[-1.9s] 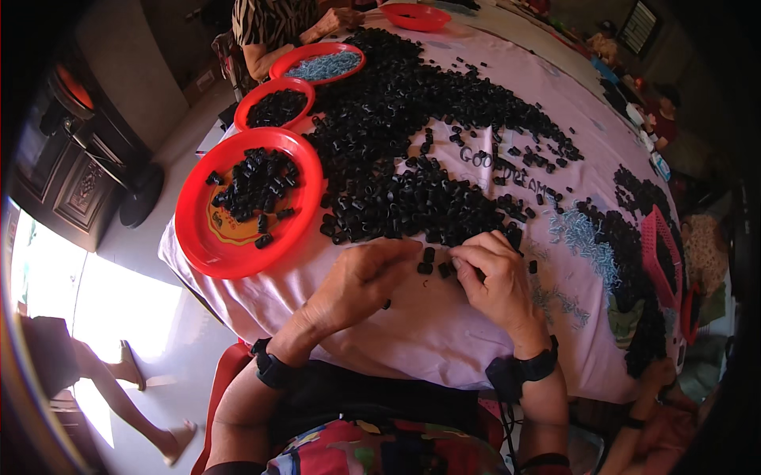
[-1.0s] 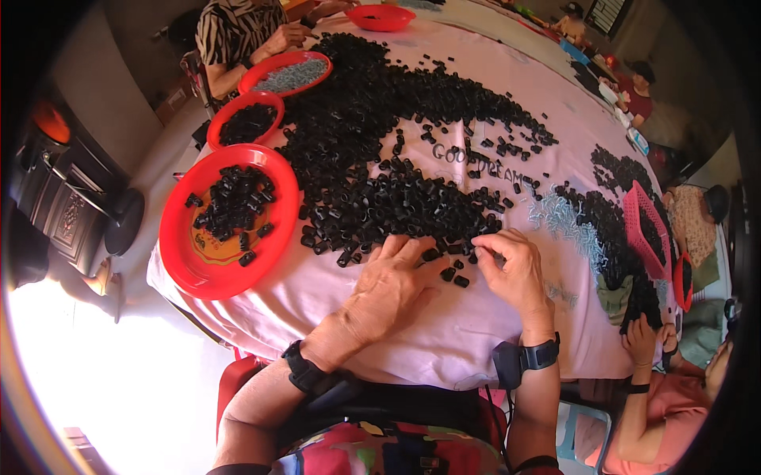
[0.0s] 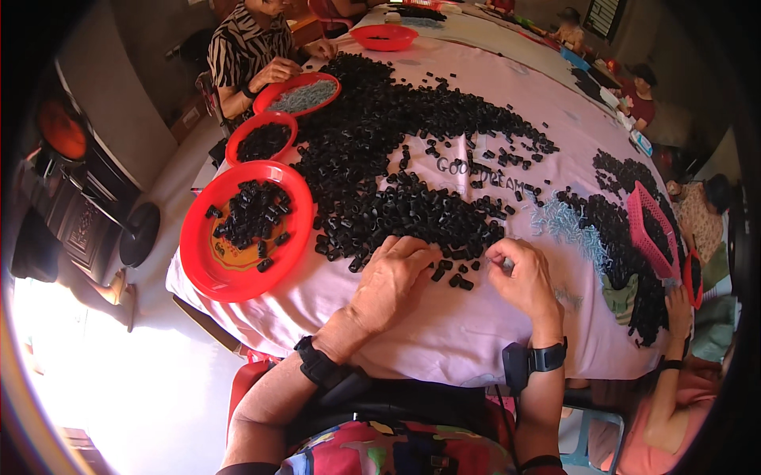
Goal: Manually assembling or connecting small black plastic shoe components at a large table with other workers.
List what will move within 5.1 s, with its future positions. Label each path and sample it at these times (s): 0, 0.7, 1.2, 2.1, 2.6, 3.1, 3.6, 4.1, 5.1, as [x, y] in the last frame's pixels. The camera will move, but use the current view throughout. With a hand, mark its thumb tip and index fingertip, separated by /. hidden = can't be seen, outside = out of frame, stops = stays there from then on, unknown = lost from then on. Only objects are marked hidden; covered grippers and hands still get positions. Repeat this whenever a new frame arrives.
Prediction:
small black plastic piece: hidden [437, 265] [419, 248] [427, 255] [426, 254] [396, 235] [393, 233] [388, 232] [396, 236]
left hand: [428, 280]/[442, 260] [435, 280]/[440, 260] [411, 250]/[423, 238] [415, 254]/[424, 246] [413, 253]/[423, 246] [383, 237]/[395, 228] [380, 233]/[393, 225] [376, 234]/[388, 224] [385, 238]/[397, 228]
right hand: [493, 266]/[493, 256] [474, 263]/[472, 253] [438, 254]/[435, 244] [441, 261]/[436, 249] [440, 257]/[432, 244] [457, 255]/[452, 247] [437, 263]/[431, 259] [466, 253]/[457, 242] [445, 246]/[438, 239]

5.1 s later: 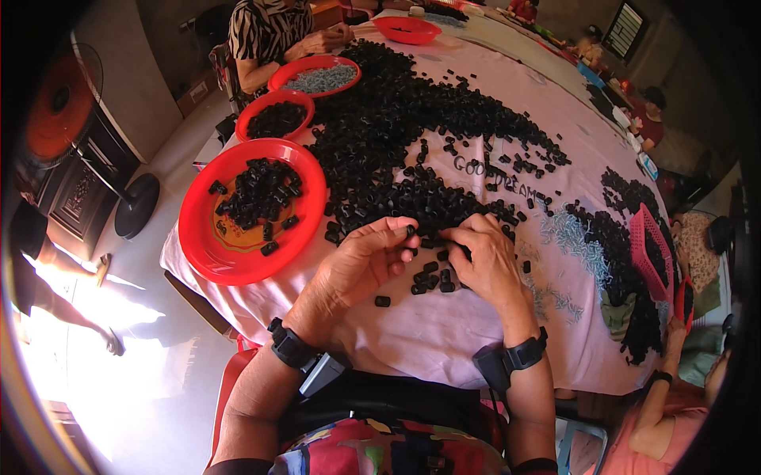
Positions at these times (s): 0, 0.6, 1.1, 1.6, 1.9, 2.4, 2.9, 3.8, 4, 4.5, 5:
small black plastic piece: [410, 230] [425, 246] [437, 254] [442, 256] [442, 253] [442, 254] [441, 258] [441, 255] [442, 256] stops
left hand: [399, 231]/[412, 222] [413, 243]/[426, 238] [427, 255]/[439, 247] [433, 257]/[443, 251] [436, 256]/[440, 250] [437, 257]/[440, 249] [434, 267]/[434, 259] [437, 256]/[440, 255] [438, 256]/[442, 262] [436, 254]/[444, 261] [436, 257]/[444, 270]
right hand: [456, 245]/[450, 237] [447, 262]/[451, 257] [465, 245]/[456, 239] [458, 251]/[452, 239] [455, 253]/[452, 240] [453, 256]/[449, 243] [451, 263]/[449, 254] [447, 268]/[441, 240] [443, 272]/[438, 239] [435, 276]/[436, 239] [443, 272]/[443, 244]

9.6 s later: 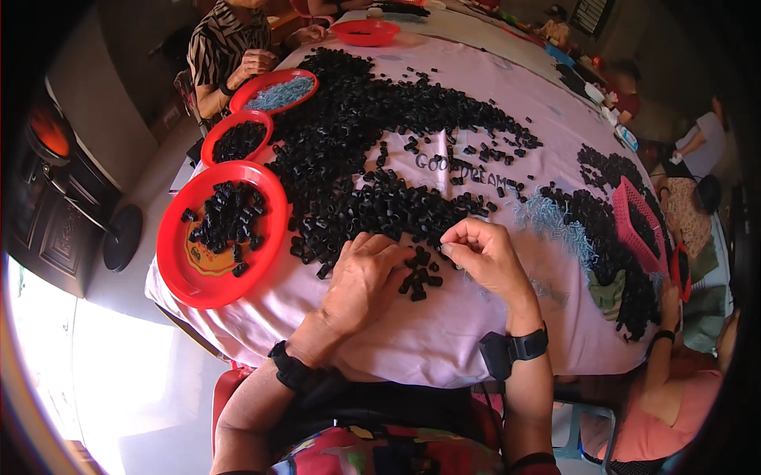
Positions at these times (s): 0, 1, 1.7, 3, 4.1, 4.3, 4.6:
small black plastic piece: hidden hidden [403, 259] [412, 264] [385, 240] [391, 247] [402, 252]
tiny light blue pin: [442, 248] [434, 252] [428, 257] [418, 264] hidden hidden hidden
left hand: [402, 274]/[411, 253] [402, 273]/[411, 255] [403, 268]/[396, 253] [399, 264]/[414, 259] [371, 241]/[383, 235] [381, 249]/[392, 243] [390, 256]/[400, 251]
right hand: [447, 246]/[446, 246] [438, 251]/[438, 251] [432, 256]/[432, 254] [424, 264]/[417, 253] [404, 256]/[401, 246] [414, 249]/[410, 239] [410, 257]/[406, 238]

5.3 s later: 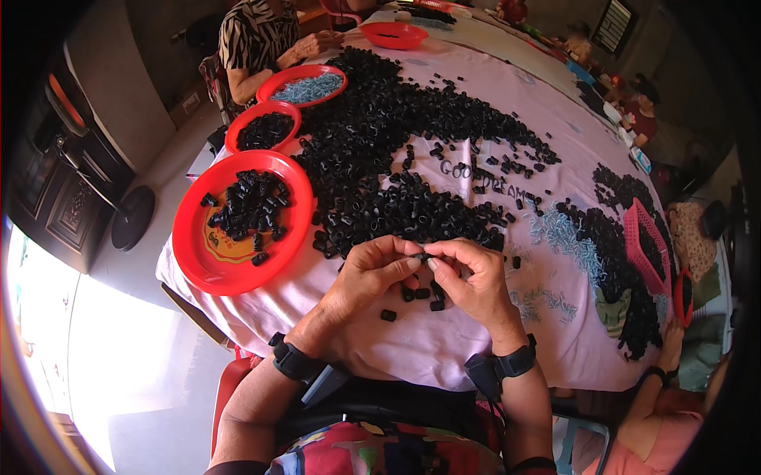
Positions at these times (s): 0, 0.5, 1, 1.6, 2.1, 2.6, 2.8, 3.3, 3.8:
left hand: [415, 261]/[420, 255] [417, 268]/[419, 261] [416, 271]/[418, 265] [416, 274]/[417, 266] [422, 266]/[424, 263] [422, 262]/[425, 267] [422, 262]/[426, 266] [418, 254]/[429, 266] [420, 258]/[429, 279]
right hand: [434, 262]/[428, 245] [433, 266]/[429, 255] [430, 268]/[430, 262] [432, 266]/[430, 263] [435, 263]/[427, 248] [425, 276]/[420, 244] unknown

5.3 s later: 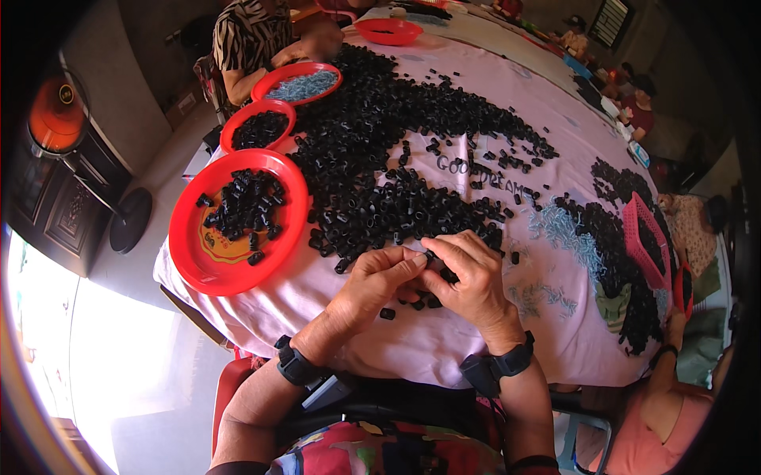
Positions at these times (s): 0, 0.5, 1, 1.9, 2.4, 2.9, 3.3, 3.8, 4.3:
left hand: [418, 257]/[429, 265] [410, 246]/[426, 255] [425, 251]/[438, 274] [231, 188]/[255, 178] [402, 297]/[405, 297] [421, 306]/[440, 282] [412, 287]/[423, 271] [405, 284]/[422, 261] [429, 276]/[430, 265]
right hand: [426, 269]/[427, 239] [425, 264]/[429, 239] [431, 264]/[431, 242] [426, 263]/[430, 254] [463, 250]/[462, 247] [481, 247]/[477, 238] [476, 266]/[477, 258] [474, 270]/[474, 264] [438, 269]/[436, 267]

